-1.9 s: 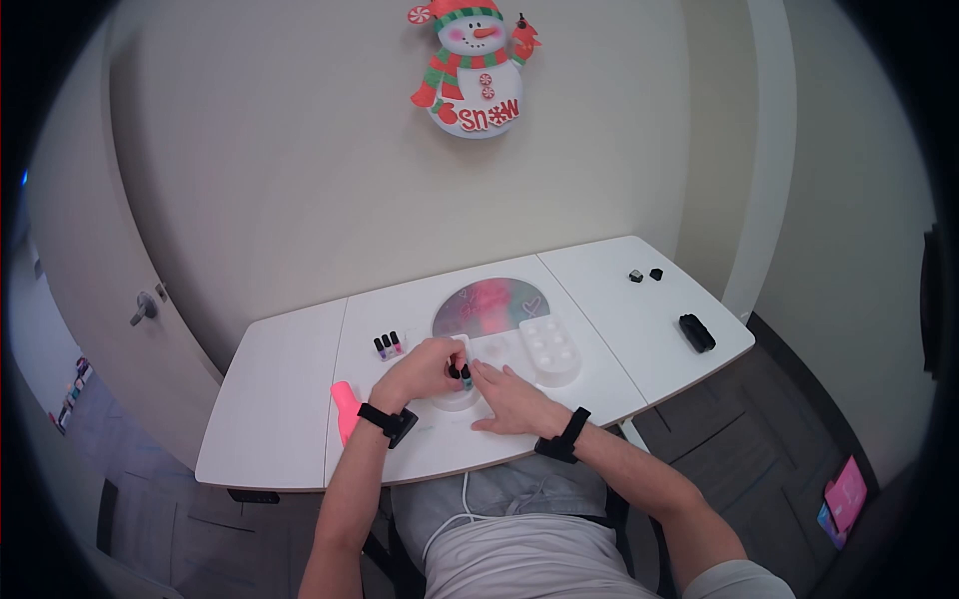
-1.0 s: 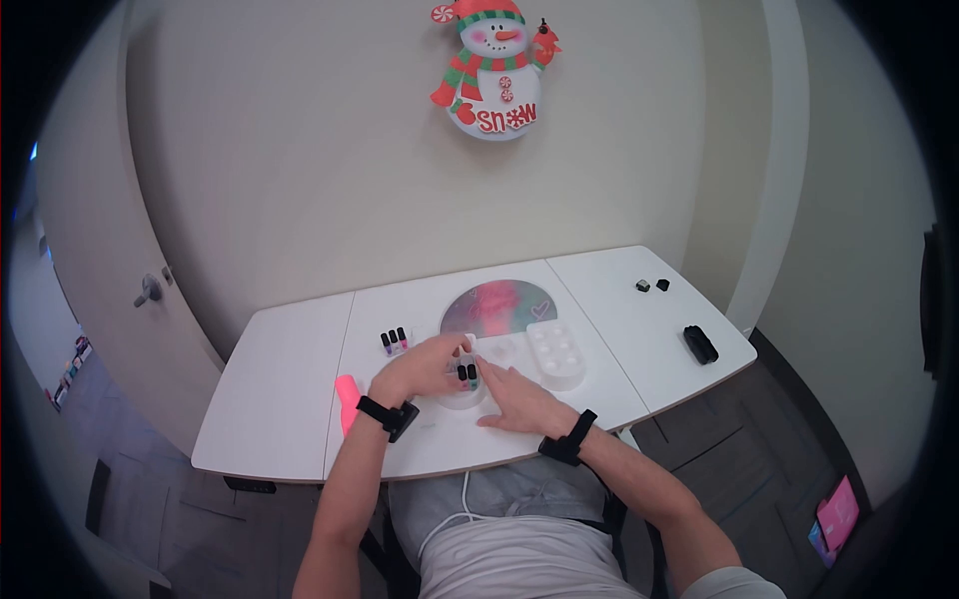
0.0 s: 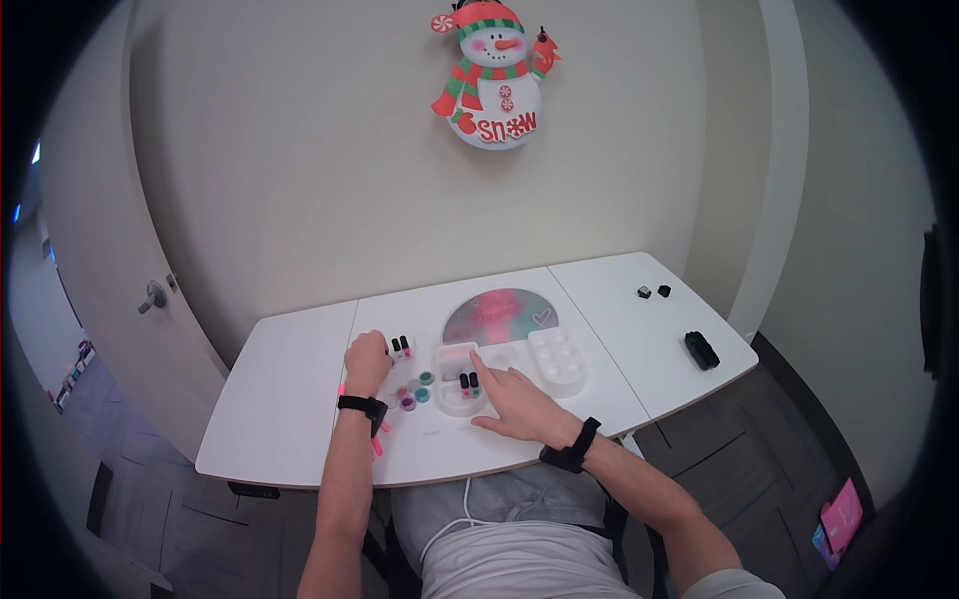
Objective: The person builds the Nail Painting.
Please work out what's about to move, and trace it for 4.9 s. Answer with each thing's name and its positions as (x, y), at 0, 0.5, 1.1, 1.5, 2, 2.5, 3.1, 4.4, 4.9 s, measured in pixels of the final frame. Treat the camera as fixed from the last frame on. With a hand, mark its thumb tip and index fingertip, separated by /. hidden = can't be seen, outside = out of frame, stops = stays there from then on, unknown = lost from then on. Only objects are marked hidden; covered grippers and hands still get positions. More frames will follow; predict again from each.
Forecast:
purple nail polish bottle: (387, 352) (450, 389) (452, 386) stops
pale nail polish bottle: (397, 349) (397, 349) (397, 349) (397, 349) (395, 345) (397, 344) (445, 384) stops
hot pink nail polish bottle: (405, 346) (405, 346) (405, 346) (405, 346) (405, 346) (405, 346) (405, 346) (408, 350) (456, 388)
left hand: (381, 353)/(382, 348) (443, 382)/(443, 369) (459, 391)/(456, 368) (400, 354)/(399, 330) (391, 346)/(399, 333) (395, 344)/(396, 332) (440, 376)/(443, 362) (399, 345)/(401, 337) (443, 383)/(443, 371)
right hand: (478, 418)/(477, 350) (476, 414)/(468, 367) (476, 417)/(469, 368) (477, 413)/(473, 359) (476, 417)/(473, 363) (475, 420)/(470, 371) (476, 420)/(467, 372) (477, 424)/(467, 372) (472, 420)/(471, 365)

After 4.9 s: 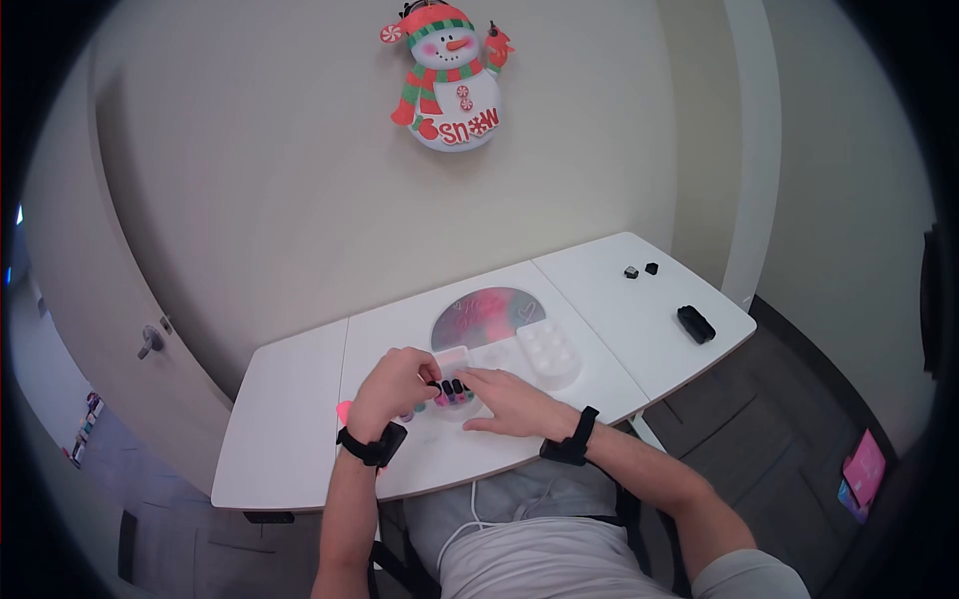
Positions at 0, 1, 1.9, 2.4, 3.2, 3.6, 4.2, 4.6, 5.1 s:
nail salon organizer tray with holographic back: (501, 347) (501, 347) (501, 347) (496, 349) (484, 345) (482, 346) (477, 335) (479, 330) (469, 337)
teal glitter pot: (420, 406) (420, 406) (420, 406) (420, 406) (420, 406) (420, 406) (404, 405) (445, 417) (494, 430)
green glitter pot: (412, 388) (412, 388) (412, 388) (412, 388) (412, 388) (412, 388) (412, 388) (437, 431) (500, 428)
white glitter pot: hidden hidden (381, 408) (431, 355) (525, 340) hidden hidden hidden hidden
left hand: (434, 390)/(433, 378) (384, 378)/(387, 371) (376, 408)/(369, 394) (442, 369)/(430, 353) (524, 341)/(520, 336) (513, 353)/(516, 350) (399, 402)/(382, 382) (441, 436)/(426, 419) (494, 440)/(484, 411)
right hand: (468, 422)/(459, 368) (461, 409)/(465, 360) (472, 412)/(466, 370) (502, 403)/(528, 381) (503, 418)/(516, 378) (505, 416)/(516, 376) (495, 391)/(516, 353) (493, 385)/(519, 356) (493, 378)/(506, 367)

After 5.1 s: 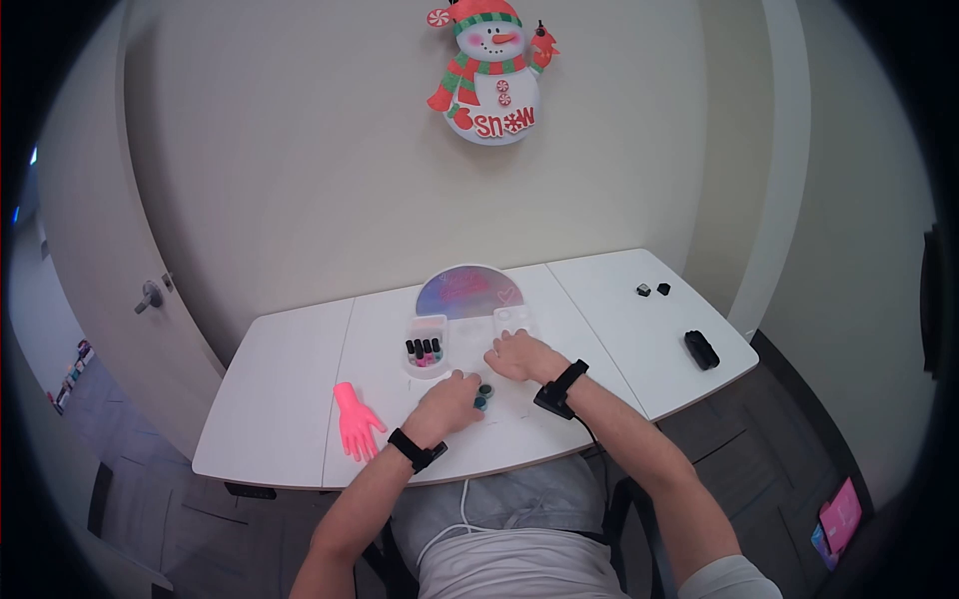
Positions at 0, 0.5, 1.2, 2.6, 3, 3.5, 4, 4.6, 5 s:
nail salon organizer tray with holographic back: (470, 320) (449, 333) stops
teal glitter pot: (479, 403) (488, 398) (485, 382) (524, 336) (515, 335) (506, 337) stops
pink glitter pot: (383, 354) (383, 354) (383, 354) (383, 354) (383, 354) (475, 395) (475, 390) (486, 339) (485, 338)
left hand: (477, 415)/(473, 384) (468, 415)/(475, 393) (495, 320)/(491, 309) (492, 332)/(501, 316) (464, 373)/(460, 370) (474, 399)/(466, 388) (474, 387)/(464, 383) (478, 333)/(478, 328) (469, 351)/(481, 342)
right hand: (488, 355)/(502, 351) (484, 369)/(492, 365) (490, 388)/(474, 375) (524, 341)/(526, 329) (516, 340)/(515, 326) (512, 338)/(509, 335) (515, 347)/(511, 343) (517, 354)/(510, 338) (515, 356)/(511, 342)

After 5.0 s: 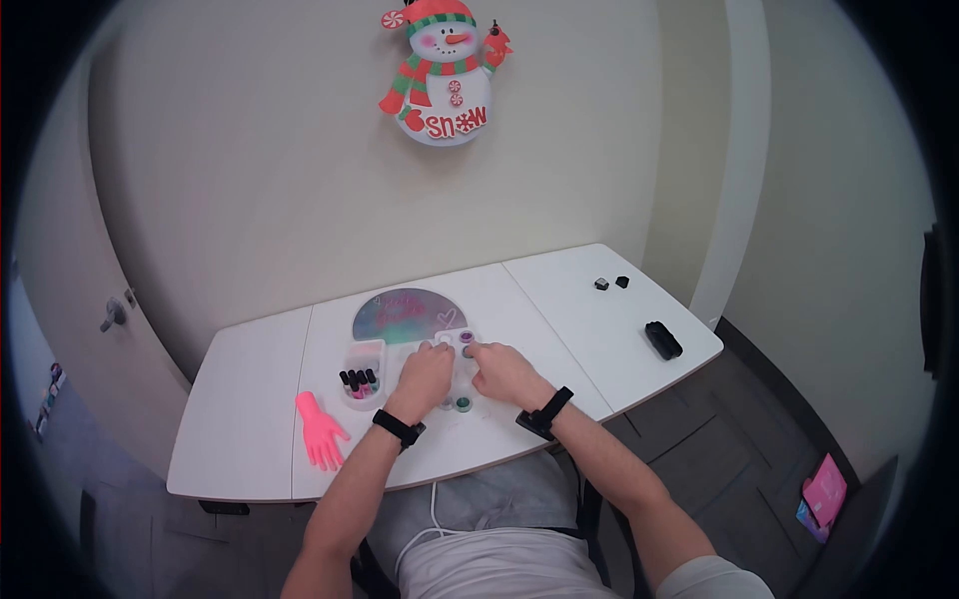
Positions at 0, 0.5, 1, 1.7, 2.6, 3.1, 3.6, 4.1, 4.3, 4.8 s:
green glitter pot: (463, 403) (463, 403) (463, 403) (469, 405) (471, 346) (468, 360) (469, 360) (472, 361) (473, 362) (478, 355)
silver glitter pot: (447, 403) (446, 402) (446, 401) (443, 396) (449, 363) (447, 361) (449, 364) stops
left hand: (435, 369)/(446, 358) (435, 376)/(449, 351) (441, 422)/(438, 415) (444, 397)/(440, 383) (433, 377)/(445, 368) (433, 380)/(441, 370) (441, 386)/(442, 369) (410, 378)/(415, 346) (309, 343)/(301, 322) (310, 419)/(305, 404)
right hand: (481, 371)/(476, 358) (480, 367)/(472, 346) (471, 416)/(465, 399) (476, 412)/(474, 403) (479, 350)/(478, 348) (488, 367)/(477, 360) (486, 371)/(478, 361) (487, 371)/(478, 362) (493, 366)/(482, 360) (496, 368)/(486, 353)

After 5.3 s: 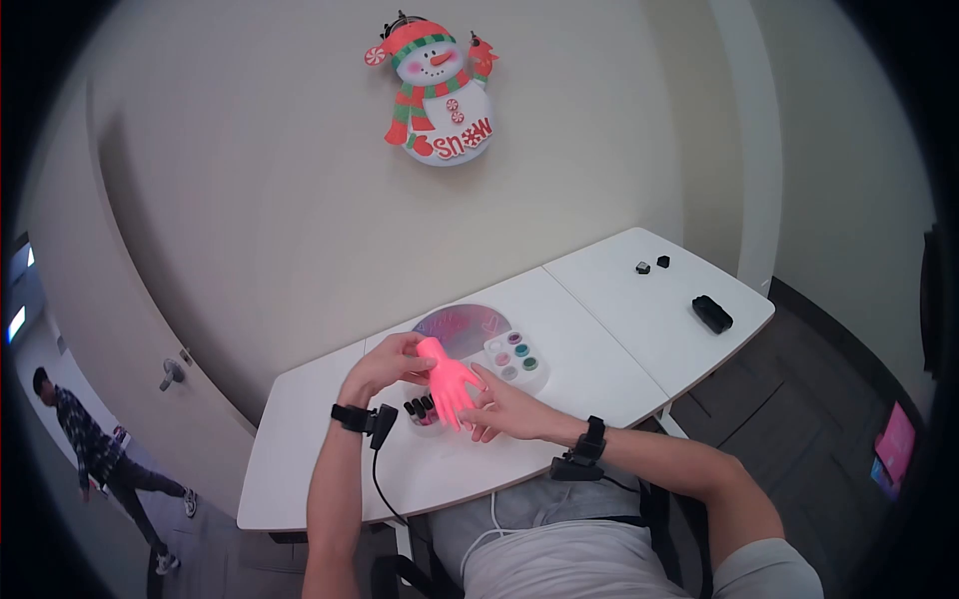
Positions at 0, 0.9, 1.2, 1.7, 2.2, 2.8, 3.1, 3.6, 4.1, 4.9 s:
pink practice hand: (450, 380) (461, 368) (463, 372) (465, 366) (457, 371) stops
left hand: (437, 357)/(437, 347) (462, 350)/(448, 359) (460, 353)/(444, 363) (467, 394)/(452, 397) (526, 500)/(531, 493) stops
right hand: (460, 412)/(467, 370) (465, 393)/(460, 361) (468, 395)/(466, 370) (487, 422)/(484, 404) (533, 499)/(501, 468) stops

